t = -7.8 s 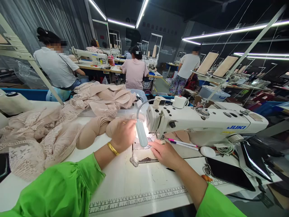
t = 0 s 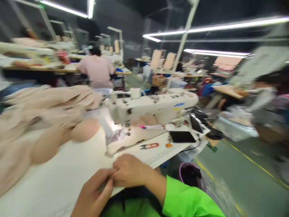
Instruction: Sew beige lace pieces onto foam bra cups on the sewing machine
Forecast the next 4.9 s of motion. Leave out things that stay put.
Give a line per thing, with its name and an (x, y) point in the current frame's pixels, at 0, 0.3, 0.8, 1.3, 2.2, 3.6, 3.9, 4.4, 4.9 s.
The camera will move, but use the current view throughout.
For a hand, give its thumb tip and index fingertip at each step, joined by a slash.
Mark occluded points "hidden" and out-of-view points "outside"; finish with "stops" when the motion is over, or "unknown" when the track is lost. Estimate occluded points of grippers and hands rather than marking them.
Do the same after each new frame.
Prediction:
beige lace piece with mesh lining: hidden hidden hidden outside outside (93, 157) (93, 157) (72, 187) outside
orange thread snips: (149, 146) (149, 146) (149, 146) (149, 146) (149, 146) hidden (145, 142) (147, 137) (147, 137)
left hand: (113, 180)/(118, 176) (109, 189)/(118, 181) (107, 196)/(119, 185) (11, 183)/(18, 192) outside (51, 191)/(62, 166) (39, 178)/(51, 162) (58, 188)/(67, 162) (67, 200)/(68, 209)
right hand: (110, 184)/(116, 178) (109, 186)/(116, 183) (110, 187)/(117, 191) (109, 185)/(96, 182) (111, 177)/(108, 171) (112, 169)/(116, 171) (116, 161)/(117, 152) (87, 174)/(77, 173) (101, 192)/(98, 182)

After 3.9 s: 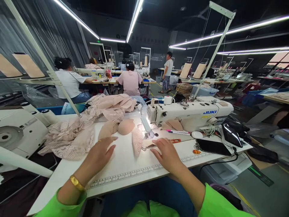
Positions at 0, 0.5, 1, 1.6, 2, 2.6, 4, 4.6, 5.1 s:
beige lace piece with mesh lining: (137, 142) (131, 154) (136, 170) (133, 161) (132, 158) (140, 160) (139, 138) (137, 137) (138, 136)
beige foam bra cup: (126, 127) (126, 127) (126, 127) (126, 127) (125, 125) (133, 160) (139, 143) (139, 142) (139, 140)
left hand: (114, 144)/(116, 138) (123, 152)/(125, 140) (133, 157)/(129, 165) (130, 135)/(131, 139) (125, 128)/(126, 125) (129, 155)/(137, 158) (144, 141)/(143, 146) (148, 140)/(147, 143) (148, 137)/(148, 138)
right hand: (152, 148)/(152, 142) (137, 150)/(132, 147) (151, 158)/(148, 153) (140, 150)/(141, 144) (142, 142)/(142, 141) (144, 141)/(144, 139) (154, 139)/(151, 143) (155, 139)/(151, 142) (156, 139)/(151, 139)

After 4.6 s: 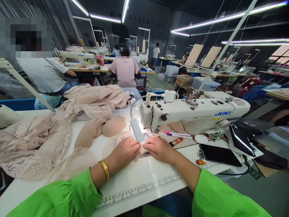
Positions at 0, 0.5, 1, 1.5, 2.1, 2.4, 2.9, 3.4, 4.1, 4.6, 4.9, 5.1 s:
beige lace piece with mesh lining: (126, 145) (128, 142) (130, 139) (133, 151) (125, 186) (126, 186) (128, 180) (133, 178) (128, 161) (141, 164) (144, 164) (144, 165)
beige foam bra cup: (130, 148) (131, 144) (131, 142) (134, 153) (126, 193) (129, 190) (132, 183) (135, 179) (133, 167) (140, 162) (143, 162) (143, 162)
left hand: (140, 148)/(139, 150) (140, 144)/(141, 144) (138, 139)/(138, 141) (130, 151)/(136, 149) (126, 181)/(132, 166) (123, 184)/(128, 165) (121, 171)/(129, 161) (123, 169)/(127, 164) (132, 177)/(138, 167) unknown
right hand: (150, 146)/(144, 149) (151, 145)/(145, 145) (151, 144)/(145, 146) (142, 151)/(140, 144) (134, 197)/(130, 169) (143, 182)/(141, 152) (140, 180)/(145, 154) (141, 179)/(148, 153) (148, 168)/(147, 157) (149, 147)/(143, 152) (152, 145)/(147, 148) (149, 157)/(144, 153)

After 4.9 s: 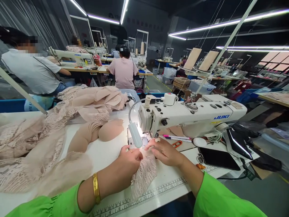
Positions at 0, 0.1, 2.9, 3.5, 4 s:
beige lace piece with mesh lining: (144, 171) (143, 172) (141, 159) (141, 155) (139, 151)
beige foam bra cup: (143, 169) (142, 170) (141, 161) (141, 156) (139, 152)
right hand: (152, 150)/(146, 153) (148, 164)/(143, 159) (153, 146)/(150, 150) (153, 143)/(151, 143) (149, 149)/(145, 151)

